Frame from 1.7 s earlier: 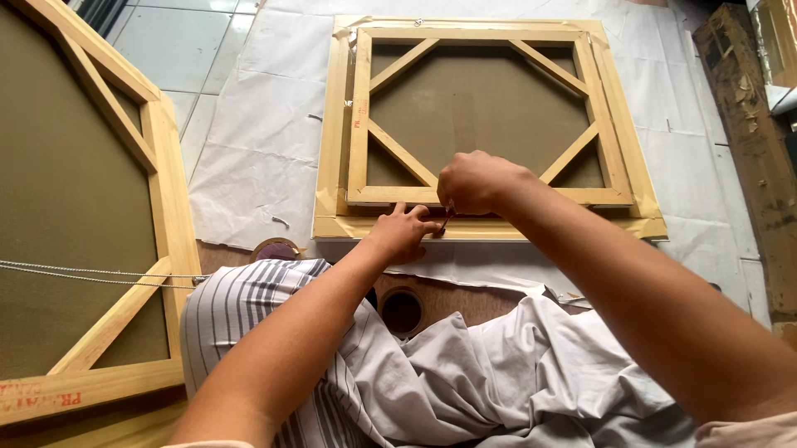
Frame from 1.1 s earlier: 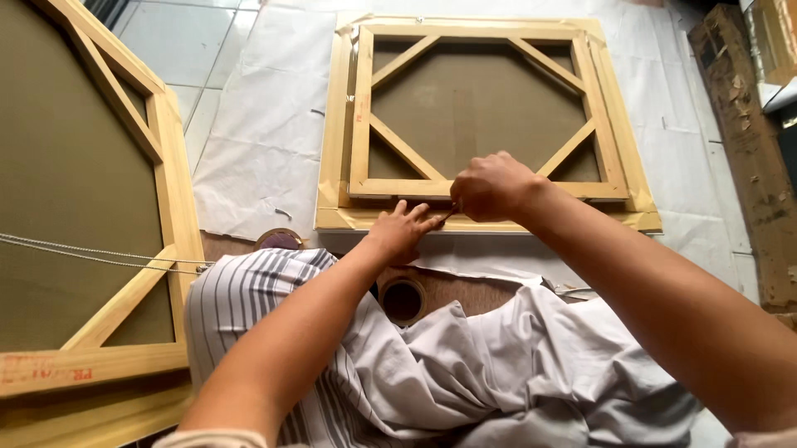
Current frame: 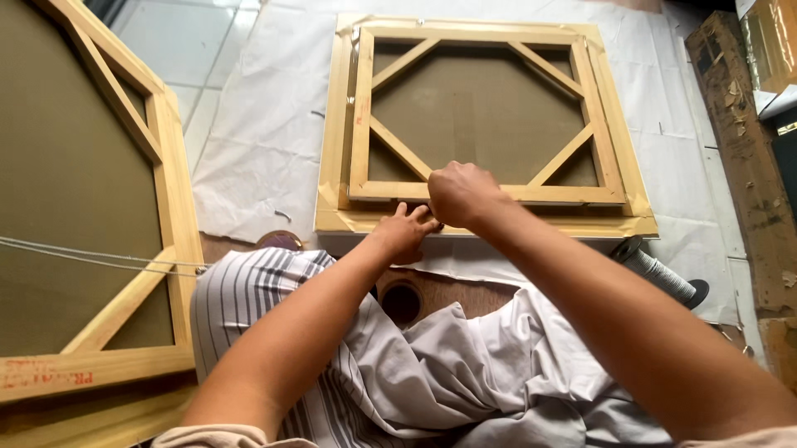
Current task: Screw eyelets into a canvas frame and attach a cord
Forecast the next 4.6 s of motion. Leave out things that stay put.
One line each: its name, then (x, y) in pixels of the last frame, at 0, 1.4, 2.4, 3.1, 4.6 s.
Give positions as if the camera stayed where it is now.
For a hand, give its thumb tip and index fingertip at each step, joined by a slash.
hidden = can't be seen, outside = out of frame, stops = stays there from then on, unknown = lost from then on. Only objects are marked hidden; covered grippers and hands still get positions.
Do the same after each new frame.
left hand: (421, 258)/(435, 223) (412, 261)/(435, 225) (408, 264)/(432, 224) (401, 273)/(435, 226) (403, 275)/(432, 233)
right hand: (438, 199)/(442, 204) (458, 207)/(454, 214) (456, 204)/(470, 210) (451, 205)/(471, 201) (442, 195)/(450, 199)

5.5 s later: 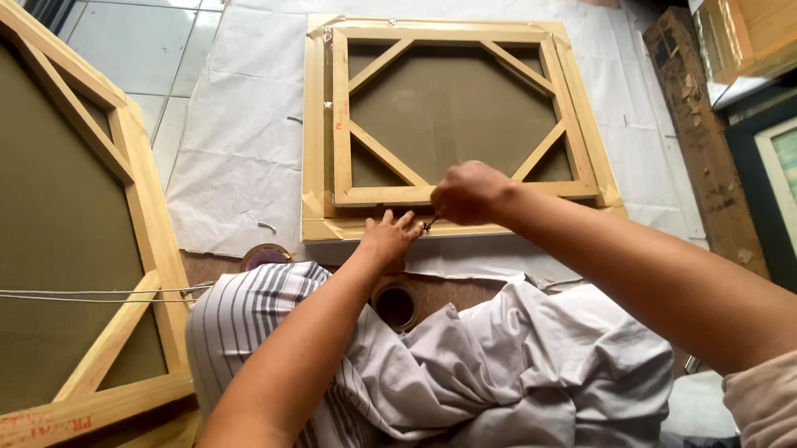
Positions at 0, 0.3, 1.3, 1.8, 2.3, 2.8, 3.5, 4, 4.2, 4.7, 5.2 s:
red-handled screwdriver: (435, 217) (472, 233) hidden hidden hidden hidden (494, 291) stops
length of white cord: hidden hidden (601, 256) (419, 190) (390, 85) (405, 106) (428, 154) (352, 181) (375, 183) (316, 177) (343, 187)
left hand: (397, 271)/(417, 229) (405, 262)/(421, 226) (591, 258)/(581, 261) (324, 103)/(325, 112) outside (413, 164)/(402, 148) (502, 223)/(496, 251) (120, 128)/(127, 130) (270, 141)/(182, 99) (424, 197)/(413, 202) (465, 235)/(456, 242)
right hand: (439, 211)/(442, 215) (486, 233)/(495, 247) (607, 264)/(603, 260) (493, 259)/(492, 276) (453, 256)/(446, 279) (409, 168)/(398, 168) (522, 196)/(441, 198) (538, 223)/(541, 241) (529, 209)/(520, 217) (467, 232)/(457, 234) (581, 227)/(580, 216)

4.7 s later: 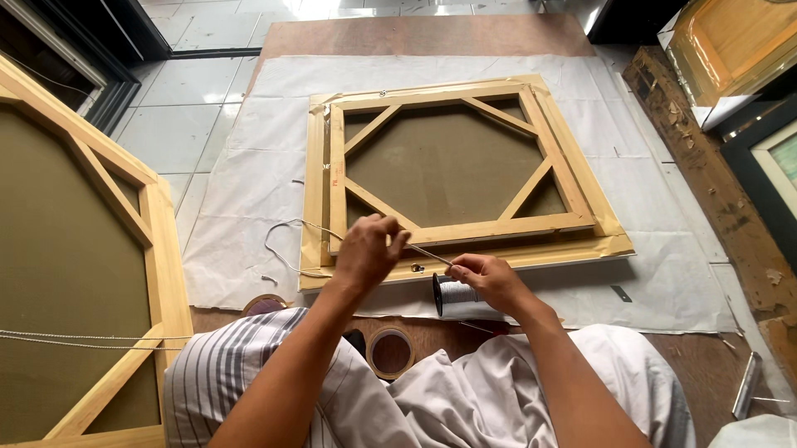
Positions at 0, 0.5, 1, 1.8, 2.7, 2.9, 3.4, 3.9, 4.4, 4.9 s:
black spool of white cord: (458, 294) (458, 294) (458, 294) (458, 294) (458, 294) (458, 294) (458, 294) (458, 294) (500, 316) (706, 377)
length of white cord: (305, 227) (335, 236) (331, 237) (316, 232) (335, 232) (335, 233) (332, 238) (324, 234) (309, 228) (315, 238)
small flat cutter blade: (621, 294) (615, 291) (608, 288) hidden (454, 258) (464, 252) (473, 252) (564, 218) hidden hidden
left hand: (407, 237)/(397, 243) (455, 273)/(449, 281) (441, 259)/(441, 275) (425, 250)/(430, 241) (450, 250)/(457, 244) (457, 256)/(460, 252) (471, 266)/(472, 272) (423, 263)/(423, 280) (372, 218)/(371, 220) (397, 230)/(405, 241)
right hand: (454, 268)/(445, 272) (580, 258)/(579, 247) (607, 299)/(616, 307) (556, 269)/(560, 275) (454, 270)/(454, 283) (463, 258)/(461, 279) (479, 254)/(478, 271) (570, 225)/(559, 234) (490, 321)/(494, 320) (678, 325)/(697, 342)

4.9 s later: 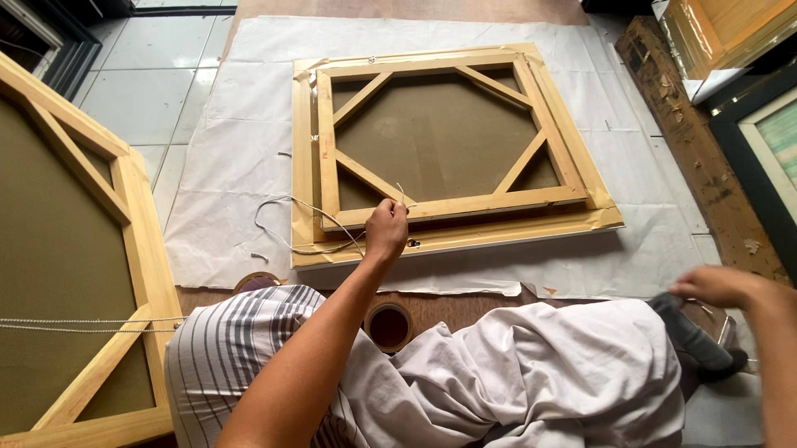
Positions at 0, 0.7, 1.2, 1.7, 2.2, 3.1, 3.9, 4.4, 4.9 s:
black spool of white cord: (695, 339) (680, 312) stops
length of white cord: (314, 210) (319, 208) (320, 206) (330, 209) (334, 218) (335, 214) (325, 211) (321, 209) (319, 206)
left hand: (398, 202)/(406, 214) (423, 219)/(423, 219) (428, 222)/(430, 223) (442, 228)/(442, 229) (445, 242)/(449, 241) (439, 216)/(421, 204) (403, 231)/(406, 229) (406, 246)/(412, 243) (409, 241)/(412, 241)
right hand: (667, 291)/(683, 306) (565, 273)/(574, 289) (436, 216)/(433, 220) (446, 210)/(443, 214) (444, 215)/(443, 212) (434, 227)/(439, 211) (429, 231)/(429, 230) (425, 240)/(428, 244) (422, 241)/(422, 237)

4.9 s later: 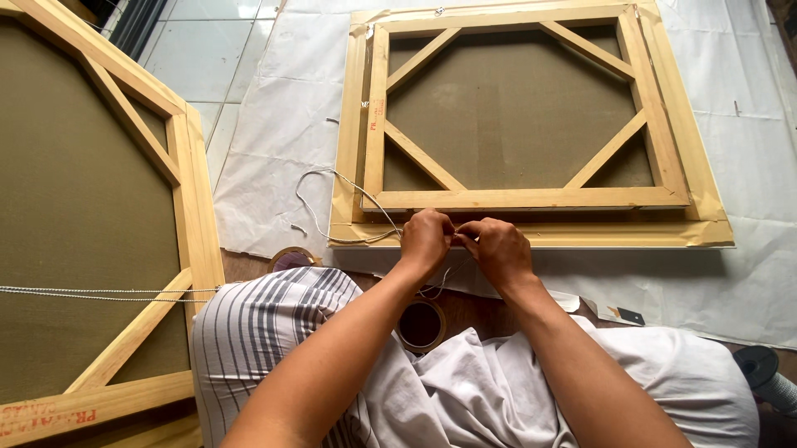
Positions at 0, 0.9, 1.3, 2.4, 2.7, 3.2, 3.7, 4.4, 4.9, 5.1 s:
length of white cord: (355, 187) (497, 205) (491, 204) (499, 226) (503, 226) (505, 225) (526, 197) (494, 166) (482, 167) (559, 209)
left hand: (449, 233)/(453, 234) (458, 178)/(459, 181) (486, 219)/(487, 185) (483, 209)/(478, 176) (488, 220)/(489, 187) (484, 207)/(488, 184) (495, 237)/(490, 181) (455, 130)/(454, 148) (468, 143)/(477, 158) (385, 139)/(385, 144)
right hand: (463, 237)/(463, 232) (548, 184)/(542, 177) (493, 205)/(486, 232) (485, 212)/(486, 199) (495, 211)/(496, 206) (495, 206)/(499, 199) (612, 150)/(618, 145) (520, 212)/(528, 196) (464, 198)/(448, 190) (667, 159)/(661, 176)

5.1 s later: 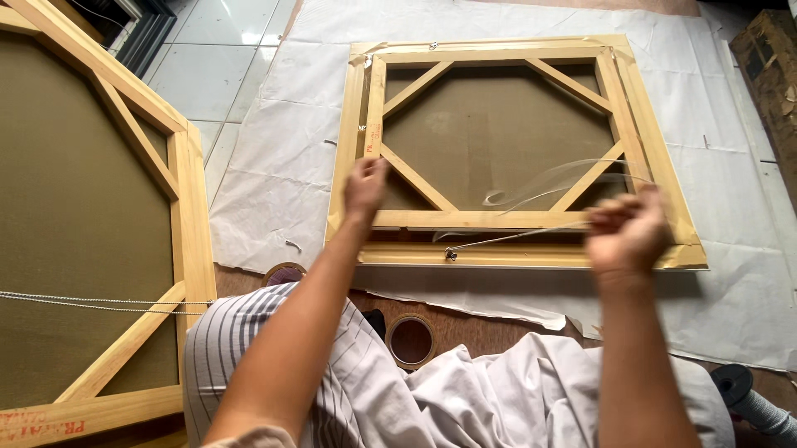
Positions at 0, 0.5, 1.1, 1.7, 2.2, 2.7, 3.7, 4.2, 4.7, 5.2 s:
rectangular wooden canvas frame: (501, 139) (501, 139) (497, 145) (469, 134) (509, 133) (554, 157) (545, 157) stops
length of white cord: (548, 229) (612, 269) (676, 255) (634, 210) (708, 195) (572, 208) (561, 208) (568, 209) (569, 207) (563, 210)
left hand: (384, 160)/(384, 165) (348, 196)/(333, 202) (408, 228)/(406, 236) (502, 277)/(497, 278) (418, 277)/(436, 202) (529, 272)/(501, 234) (420, 223)/(423, 220) (418, 211)/(424, 211) (428, 215)/(431, 213) (429, 210)/(428, 204)
right hand: (645, 185)/(640, 200) (575, 246)/(610, 265) (648, 205)/(652, 206) (600, 229)/(618, 240) outside/(789, 158) (435, 229)/(432, 228) (445, 225)/(444, 223) (443, 226)/(445, 226) (435, 219)/(440, 205) (438, 219)/(442, 220)

